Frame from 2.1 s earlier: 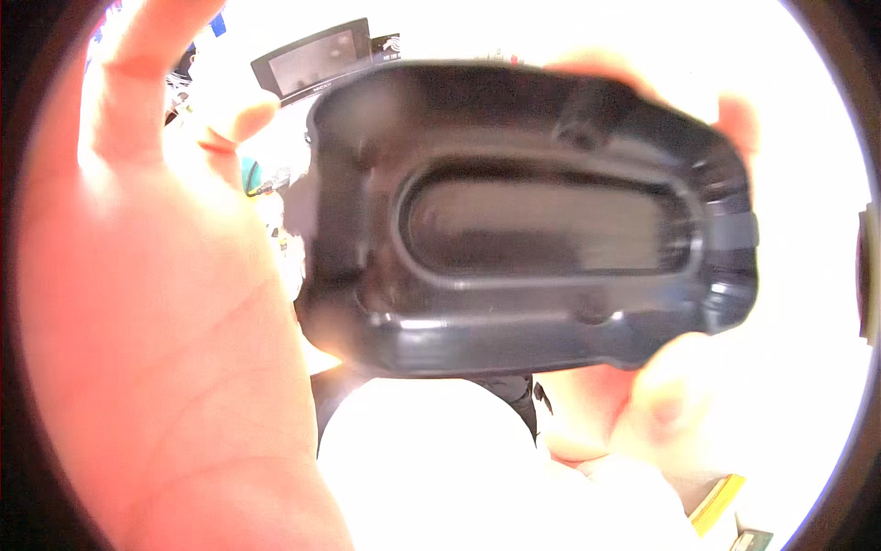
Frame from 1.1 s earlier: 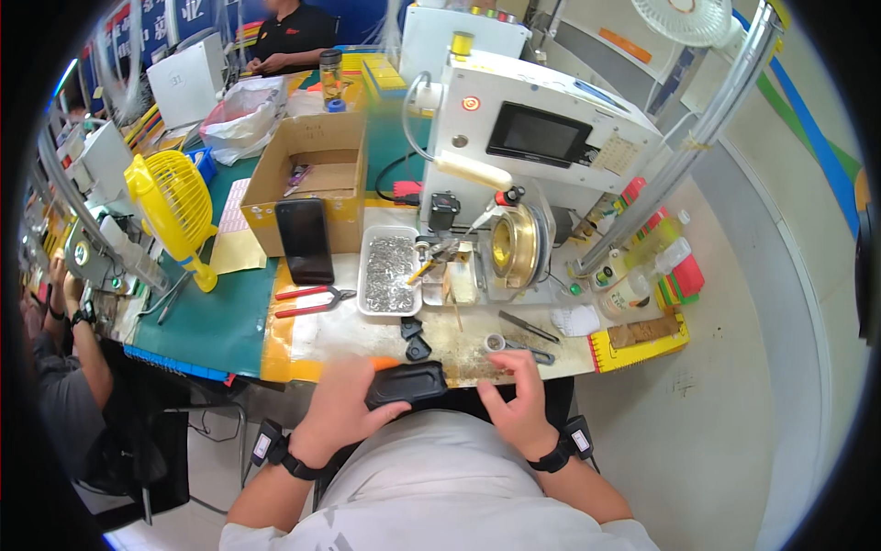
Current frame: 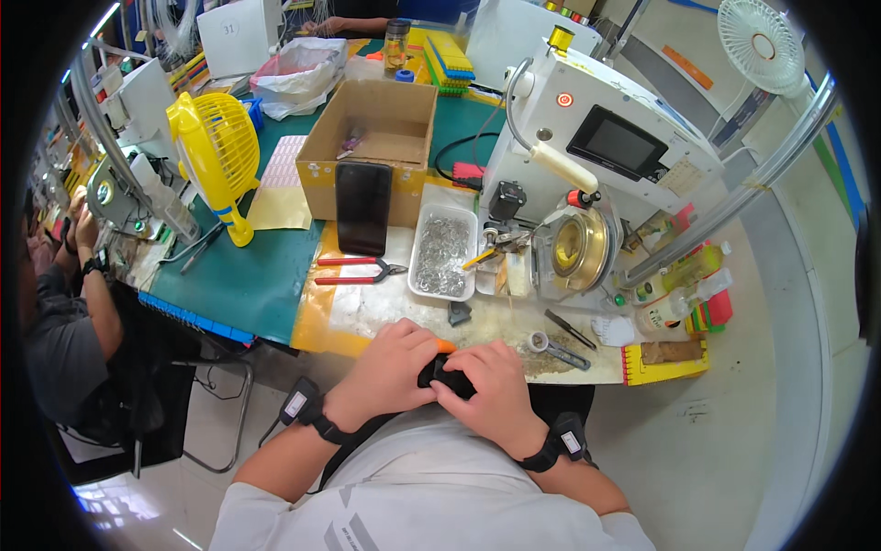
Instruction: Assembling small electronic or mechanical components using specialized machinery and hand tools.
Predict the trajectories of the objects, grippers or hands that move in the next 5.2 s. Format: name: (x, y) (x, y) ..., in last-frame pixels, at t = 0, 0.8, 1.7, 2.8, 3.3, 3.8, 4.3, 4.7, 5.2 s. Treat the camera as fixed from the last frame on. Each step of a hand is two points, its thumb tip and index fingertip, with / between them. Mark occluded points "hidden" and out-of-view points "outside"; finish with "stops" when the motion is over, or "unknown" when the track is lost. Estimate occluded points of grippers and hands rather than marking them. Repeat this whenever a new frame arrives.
black oblong plastic cover: (440, 373) (409, 361) (426, 365) (431, 373) stops
small black plastic cap: (443, 369) (392, 363) (414, 367) hidden hidden hidden hidden hidden hidden
small black plastic cap: (458, 313) (464, 316) (441, 363) hidden hidden hidden hidden hidden hidden
left hand: (441, 390)/(444, 352) (409, 385)/(395, 343) (427, 389)/(412, 345) (429, 394)/(418, 354) (430, 398)/(414, 356) (429, 396)/(410, 354) (426, 397)/(413, 352) (428, 395)/(426, 350) (429, 395)/(426, 349)
right hand: (441, 387)/(451, 369) (444, 354)/(455, 332) (448, 377)/(443, 365) (448, 383)/(446, 361) (454, 385)/(452, 368) (471, 386)/(474, 364) (456, 396)/(467, 354) (453, 398)/(466, 358) (453, 388)/(455, 365)

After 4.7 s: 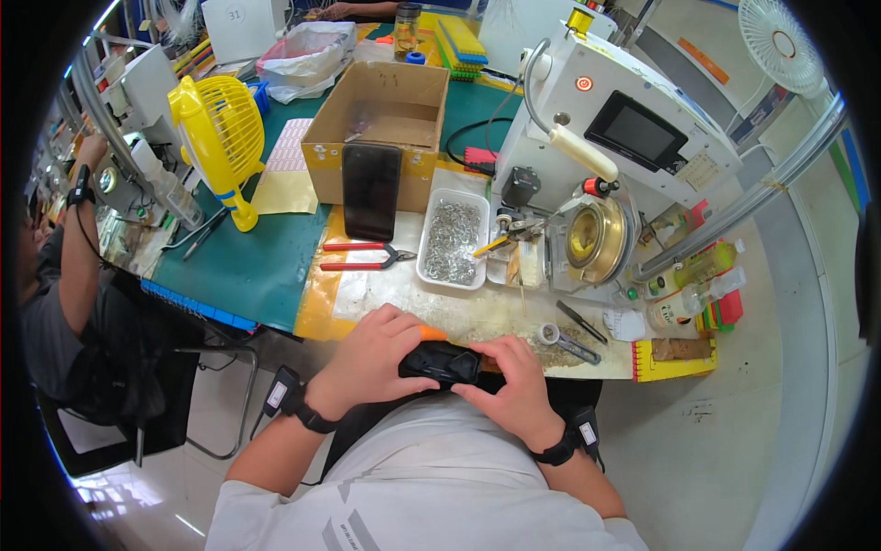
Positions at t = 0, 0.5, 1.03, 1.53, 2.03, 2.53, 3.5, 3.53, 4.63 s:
black oblong plastic cover: (440, 362) (438, 363) (440, 363) (438, 362) (431, 360) (287, 250) (293, 216) (293, 216) (303, 207)
left hand: (434, 385)/(433, 339) (435, 385)/(433, 338) (436, 385)/(432, 338) (436, 388)/(425, 340) (427, 388)/(422, 336) (293, 279)/(282, 235) (303, 232)/(273, 204) (303, 235)/(273, 206) (306, 249)/(291, 222)
right hand: (459, 389)/(474, 348) (459, 379)/(462, 355) (460, 372)/(467, 350) (465, 378)/(475, 356) (467, 382)/(480, 351) (472, 382)/(484, 357) (468, 381)/(475, 366) stops

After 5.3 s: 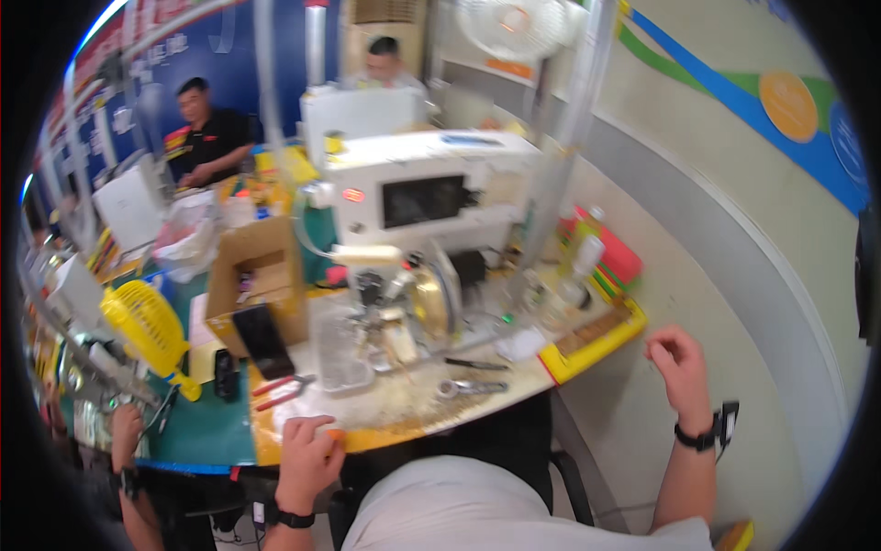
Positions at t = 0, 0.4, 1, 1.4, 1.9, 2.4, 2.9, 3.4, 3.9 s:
left hand: (335, 446)/(339, 438) (346, 454)/(354, 448) (428, 462)/(438, 462) (427, 471)/(437, 469) (407, 474)/(413, 471) (390, 471)/(395, 469) (389, 471)/(396, 468) (392, 472)/(401, 470) (399, 482)/(407, 477)
right hand: (651, 350)/(650, 347) (664, 364)/(659, 365) outside outside outside outside/(695, 545) outside (703, 431)/(702, 438) (634, 390)/(626, 398)

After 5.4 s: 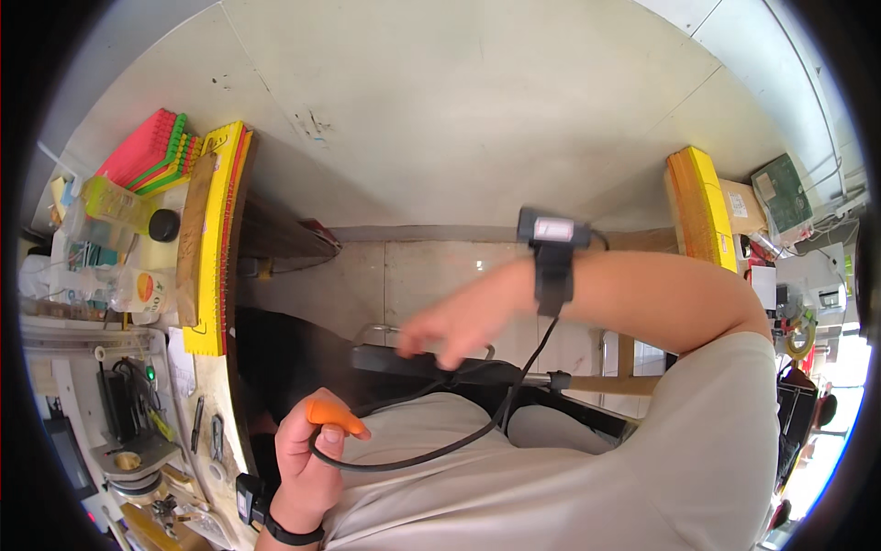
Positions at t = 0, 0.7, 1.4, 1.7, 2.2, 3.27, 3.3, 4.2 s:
left hand: (337, 425)/(355, 426) (392, 440)/(391, 432) (351, 442)/(346, 436) (359, 456)/(359, 446) (368, 467)/(370, 458) (360, 467)/(358, 443) (359, 467)/(358, 445) (362, 533)/(346, 527)
right hand: (432, 369)/(426, 366) (551, 357)/(547, 345) (511, 398)/(508, 378) (503, 399)/(501, 368) (417, 380)/(407, 368) (294, 360)/(276, 357) (271, 376)/(256, 373) (376, 339)/(377, 314)

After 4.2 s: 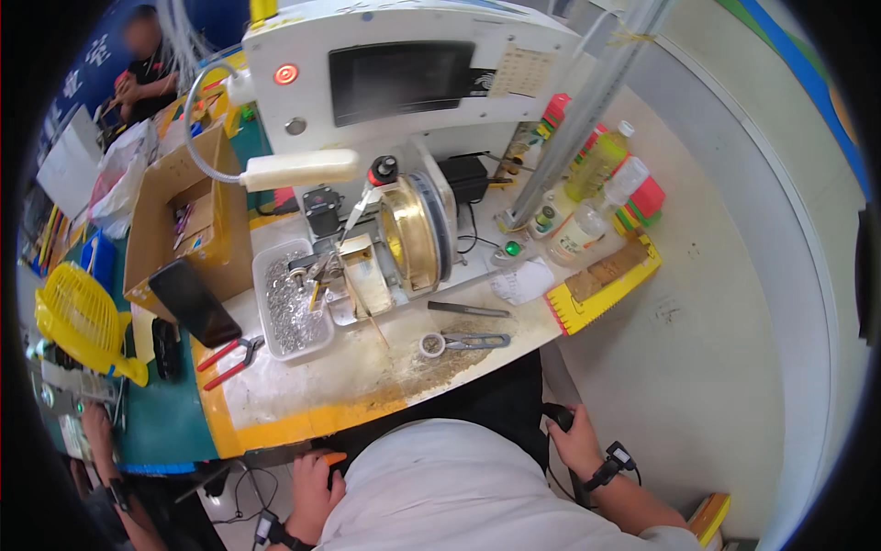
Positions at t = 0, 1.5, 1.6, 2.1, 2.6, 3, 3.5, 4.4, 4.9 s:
left hand: (338, 475)/(339, 458) (304, 362)/(310, 335) (289, 359)/(295, 331) (293, 366)/(300, 339) (282, 472)/(264, 447) (312, 486)/(297, 484) (298, 444)/(279, 428) (325, 451)/(308, 437) (322, 444)/(293, 430)
right hand: (553, 421)/(567, 412) (572, 545)/(574, 545) (583, 514)/(583, 516) (589, 440)/(581, 447) (547, 450)/(553, 448) (541, 446)/(552, 441) (544, 426)/(550, 428) (553, 421)/(553, 422) (549, 413)/(553, 418)

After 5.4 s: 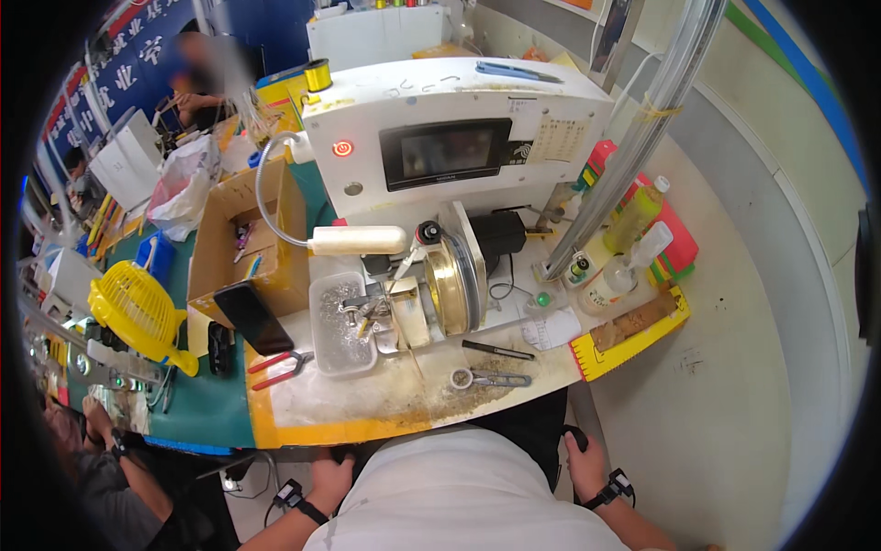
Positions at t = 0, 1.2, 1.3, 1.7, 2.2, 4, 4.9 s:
left hand: (351, 456)/(330, 439) (409, 438)/(440, 419) (415, 444)/(446, 423) (428, 469)/(456, 441) (427, 472)/(453, 424) (442, 475)/(445, 454) (431, 472)/(443, 425)
right hand: (566, 438)/(570, 447) (445, 433)/(444, 413) (438, 434)/(436, 412) (459, 431)/(455, 429) (450, 436)/(452, 410) (447, 430)/(448, 432) (450, 437)/(450, 440)

